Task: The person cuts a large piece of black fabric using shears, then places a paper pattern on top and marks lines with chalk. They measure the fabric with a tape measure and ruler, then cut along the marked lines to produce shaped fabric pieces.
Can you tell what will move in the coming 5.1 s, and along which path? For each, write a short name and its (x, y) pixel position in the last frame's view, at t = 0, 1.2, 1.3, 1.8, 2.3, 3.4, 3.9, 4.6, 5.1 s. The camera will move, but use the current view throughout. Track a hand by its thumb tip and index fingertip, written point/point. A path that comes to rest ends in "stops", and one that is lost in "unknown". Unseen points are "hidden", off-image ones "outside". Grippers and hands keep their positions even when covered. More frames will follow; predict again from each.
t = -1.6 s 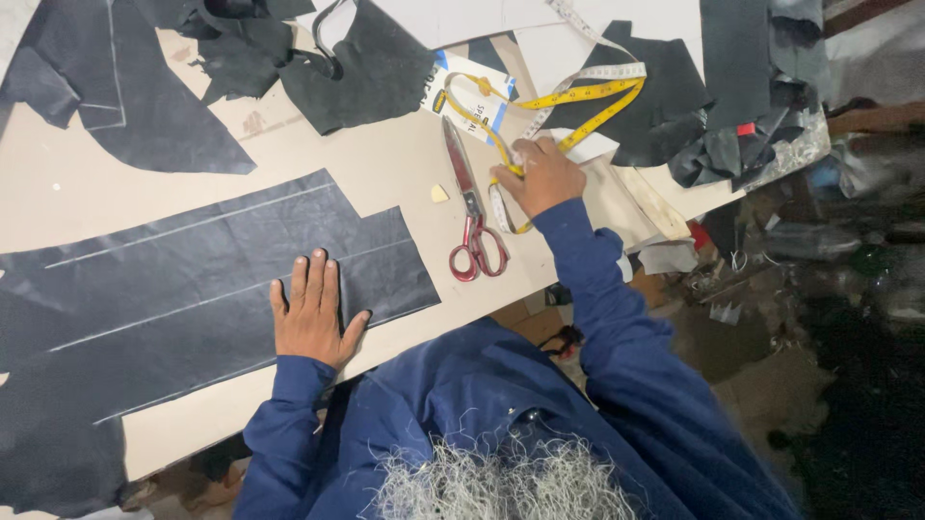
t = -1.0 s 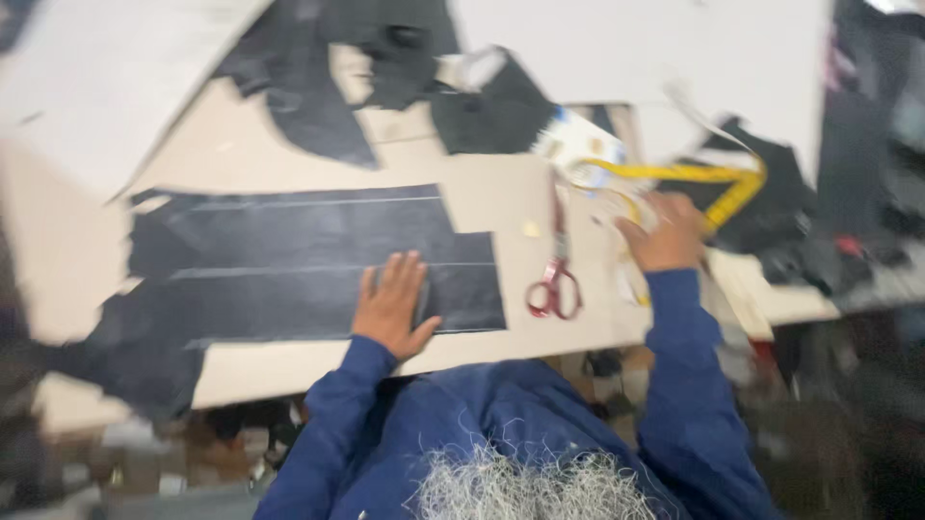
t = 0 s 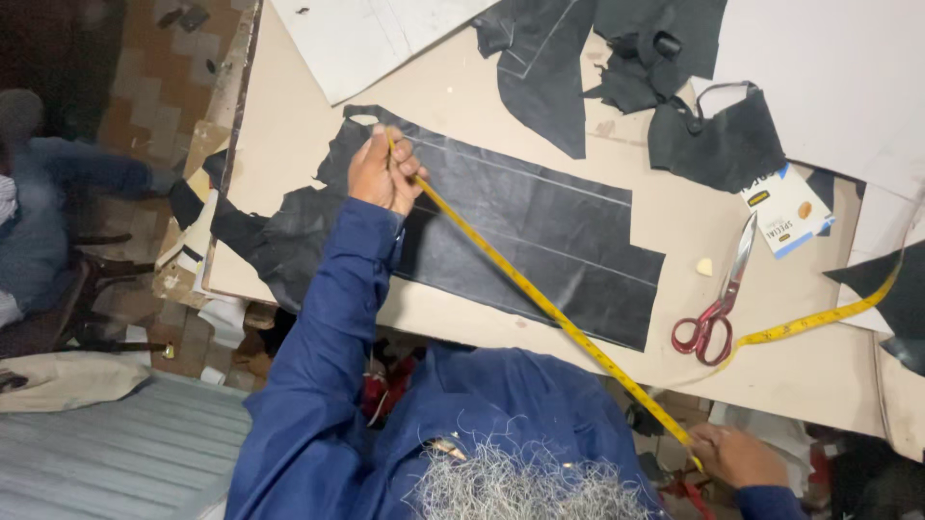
yellow and white tape measure: (607, 364) (536, 353) (576, 356) (515, 348) (585, 347) (624, 355) (623, 353) (631, 344) (630, 340)
small pale tailor's chalk: (704, 267) (704, 267) (704, 267) (704, 267) (704, 267) (704, 267) (704, 267) (689, 258) (641, 303)
left hand: (381, 129)/(399, 138) (166, 213)/(138, 194) (258, 202)/(222, 168) (541, 254)/(553, 260) (612, 304)/(615, 329) (595, 335)/(636, 317) (597, 330)/(637, 320) (598, 332)/(636, 315) (593, 330)/(632, 313)
right hand: (688, 438)/(689, 428) outside (843, 469)/(864, 474) (542, 382)/(543, 371) (583, 361)/(584, 346) (607, 374)/(618, 370) (606, 372)/(617, 368) (699, 266)/(697, 249) (648, 306)/(649, 297)

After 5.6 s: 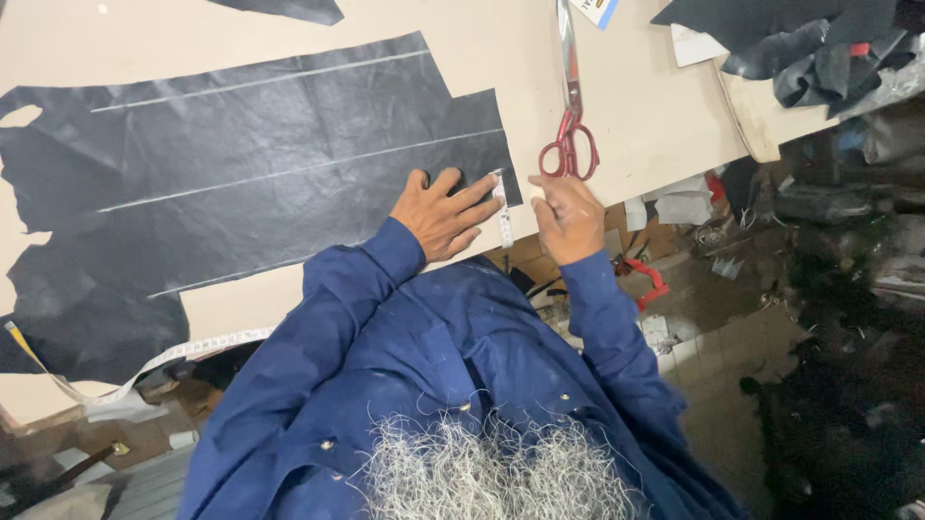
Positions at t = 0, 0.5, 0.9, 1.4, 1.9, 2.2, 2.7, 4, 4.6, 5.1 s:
small pale tailor's chalk: (536, 189) (527, 240) (531, 240) (531, 238) (546, 257) (550, 257) (530, 245) (539, 243) (533, 161) (508, 148)
left hand: (472, 233)/(498, 198) (474, 223)/(487, 177) (475, 224)/(489, 177) (476, 225)/(493, 183) (476, 224)/(494, 178) (476, 226)/(495, 180) (476, 227)/(500, 181) stops
right hand: (537, 202)/(531, 183) (529, 247)/(522, 229) (527, 247)/(522, 227) (527, 245)/(523, 225) (539, 260)/(535, 252) (537, 259)/(542, 248) (500, 242)/(525, 239) (512, 242)/(535, 242) (533, 167)/(530, 156) (515, 147)/(498, 141)

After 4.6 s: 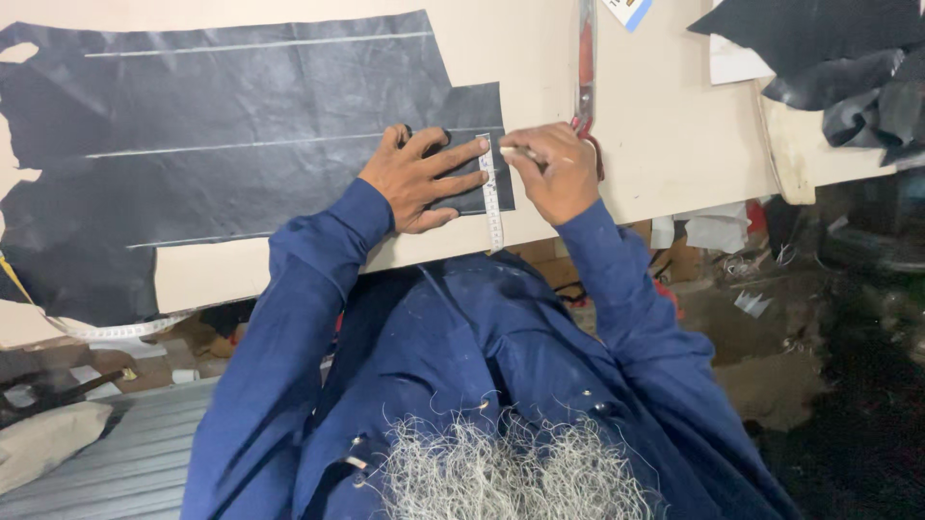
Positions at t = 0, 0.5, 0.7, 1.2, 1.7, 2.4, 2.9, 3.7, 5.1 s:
yellow and white tape measure: (491, 209) (490, 205) (490, 204) (480, 196) (381, 234) (134, 270) (135, 271) (129, 271) (120, 267)
small pale tailor's chalk: (509, 150) (483, 132) (480, 132) (533, 242) hidden hidden hidden hidden (149, 174)
left hand: (452, 211)/(483, 171) (454, 207)/(481, 171) (452, 206)/(480, 170) (447, 208)/(478, 170) (377, 251)/(386, 203) (148, 241)/(133, 220) (152, 246)/(125, 211) (151, 245)/(124, 205) (144, 234)/(115, 182)
right hand: (512, 157)/(509, 144) (495, 131)/(475, 122) (495, 130)/(471, 121) (527, 228)/(528, 230) (404, 259)/(420, 252) (185, 280)/(206, 296) (194, 285)/(215, 299) (187, 286)/(207, 300) (165, 187)/(148, 179)

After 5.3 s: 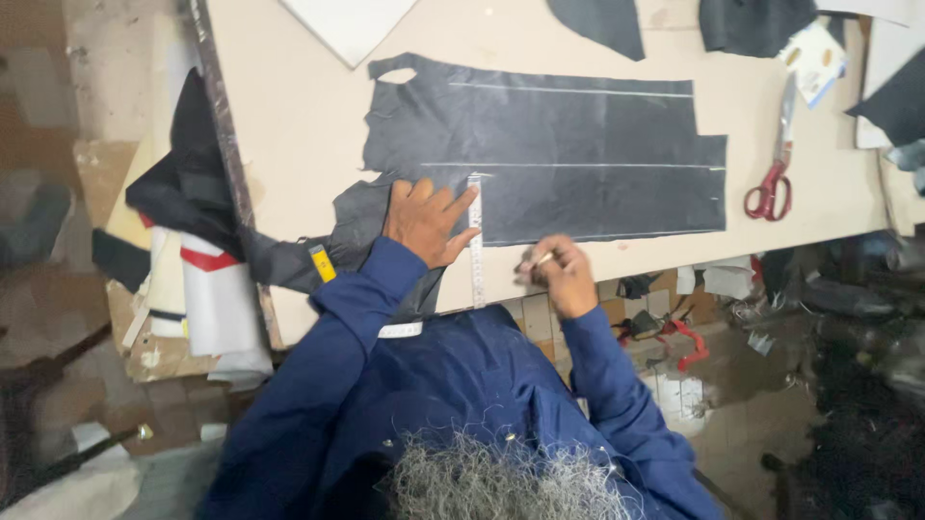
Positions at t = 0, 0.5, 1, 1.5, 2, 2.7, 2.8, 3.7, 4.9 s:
yellow and white tape measure: (477, 260) (472, 245) (528, 283) (664, 310) (763, 190) (812, 131) stops
white paper pattern: (347, 23) (347, 23) (347, 23) outside outside (506, 84) (514, 76) (584, 81) (610, 106)
left hand: (472, 234)/(473, 193) (476, 241)/(482, 213) (538, 297)/(545, 276) (428, 28)/(383, 13) (380, 12)/outside (364, 176)/(351, 151) (373, 164)/(360, 139) (425, 148)/(414, 134) (422, 158)/(402, 137)
right hand: (534, 258)/(531, 249) (476, 276)/(493, 259) (557, 299)/(564, 303) (773, 312)/(787, 313) (771, 271)/(775, 255) (692, 239)/(663, 222) (686, 244)/(662, 226) (719, 173)/(724, 171) (711, 179)/(718, 180)

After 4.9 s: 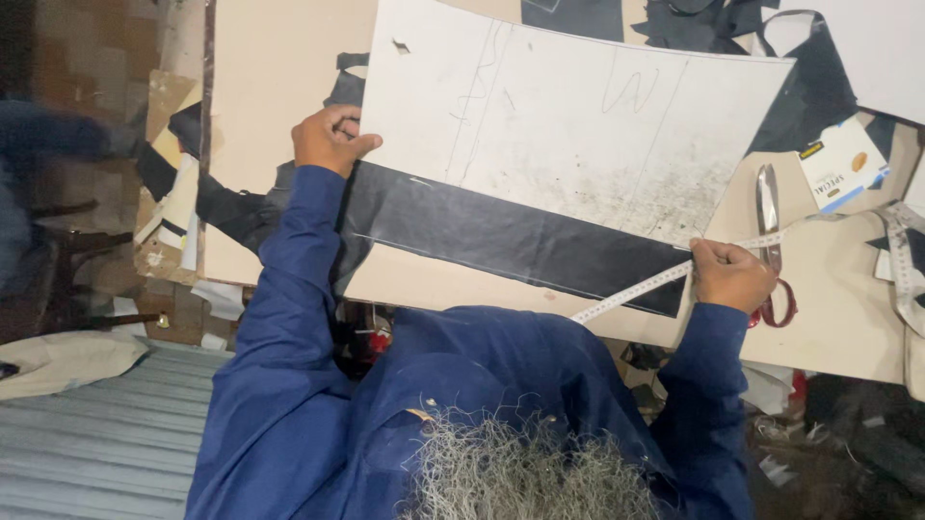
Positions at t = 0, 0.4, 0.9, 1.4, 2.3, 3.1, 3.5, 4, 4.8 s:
small pale tailor's chalk: hidden hidden hidden hidden (387, 211) (473, 209) (398, 203) (298, 192) (645, 246)
white paper pattern: (564, 127) (561, 111) (556, 105) (555, 121) (482, 142) (478, 135) (501, 131) (481, 139) (484, 122)
left hand: (370, 142)/(355, 119) (365, 140)/(347, 117) (363, 136)/(347, 118) (365, 145)/(347, 123) (339, 150)/(385, 125) (352, 136)/(394, 104) (348, 145)/(399, 106) (400, 124)/(390, 113) (338, 144)/(388, 93)
right hand: (695, 236)/(706, 240) (692, 229)/(704, 232) (699, 228)/(709, 232) (700, 223)/(713, 225) (416, 210)/(410, 201) (487, 209)/(487, 200) (421, 207)/(423, 199) (329, 192)/(329, 181) (651, 248)/(655, 236)

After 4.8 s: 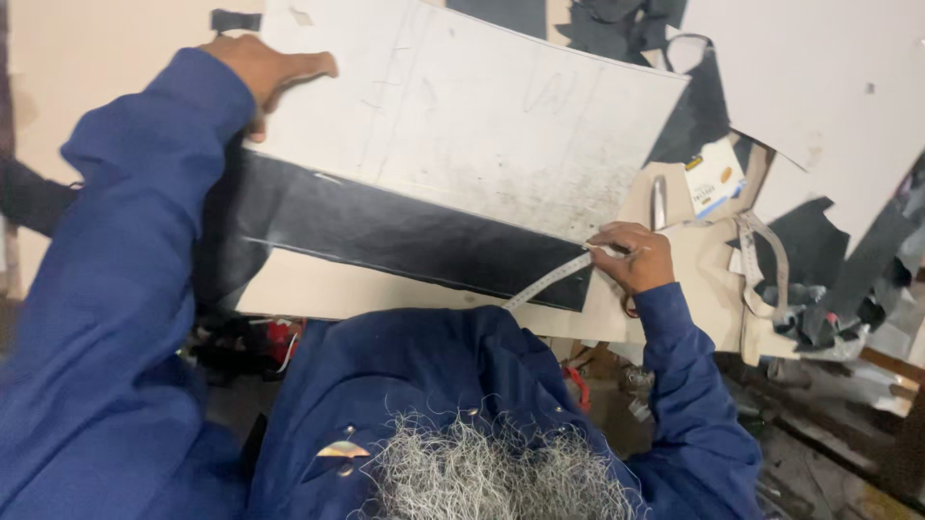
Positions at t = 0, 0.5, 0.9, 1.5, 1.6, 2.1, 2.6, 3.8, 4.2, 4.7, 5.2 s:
yellow and white tape measure: (723, 220) (723, 220) (723, 220) (723, 220) (617, 210) (631, 215) (873, 244) (775, 219) stops
small pale tailor's chalk: (591, 247) (641, 252) (683, 256) (751, 263) (751, 263) (751, 263) (751, 263) hidden hidden hidden hidden
white paper pattern: (462, 116) (512, 122) (766, 114) (881, 163) stops
red-handled shears: (658, 217) (658, 217) (658, 217) (658, 217) (658, 217) (658, 217) (658, 217) (619, 255) (600, 256) (562, 244) (525, 229)
large chalk-lined black fabric piece: (397, 231) (397, 231) (397, 231) (397, 231) (397, 231) (397, 231) (397, 231) (364, 184) (376, 187) (362, 185) (346, 185)
left hand: (262, 117)/(328, 64) (267, 126)/(326, 53) (448, 283)/(420, 268) (507, 298)/(502, 289) (508, 303)/(498, 294) (499, 314)/(478, 311) (481, 315)/(469, 316) (530, 288)/(530, 279) stops
right hand: (591, 249)/(595, 238) (640, 184)/(636, 201) (777, 223)/(760, 213) (645, 279)/(649, 255) (593, 279)/(569, 253) (619, 238)/(610, 229) (876, 223)/(875, 228) (647, 285)/(657, 280) (618, 289)/(642, 275) (579, 274)/(604, 264) (538, 261)/(567, 251)

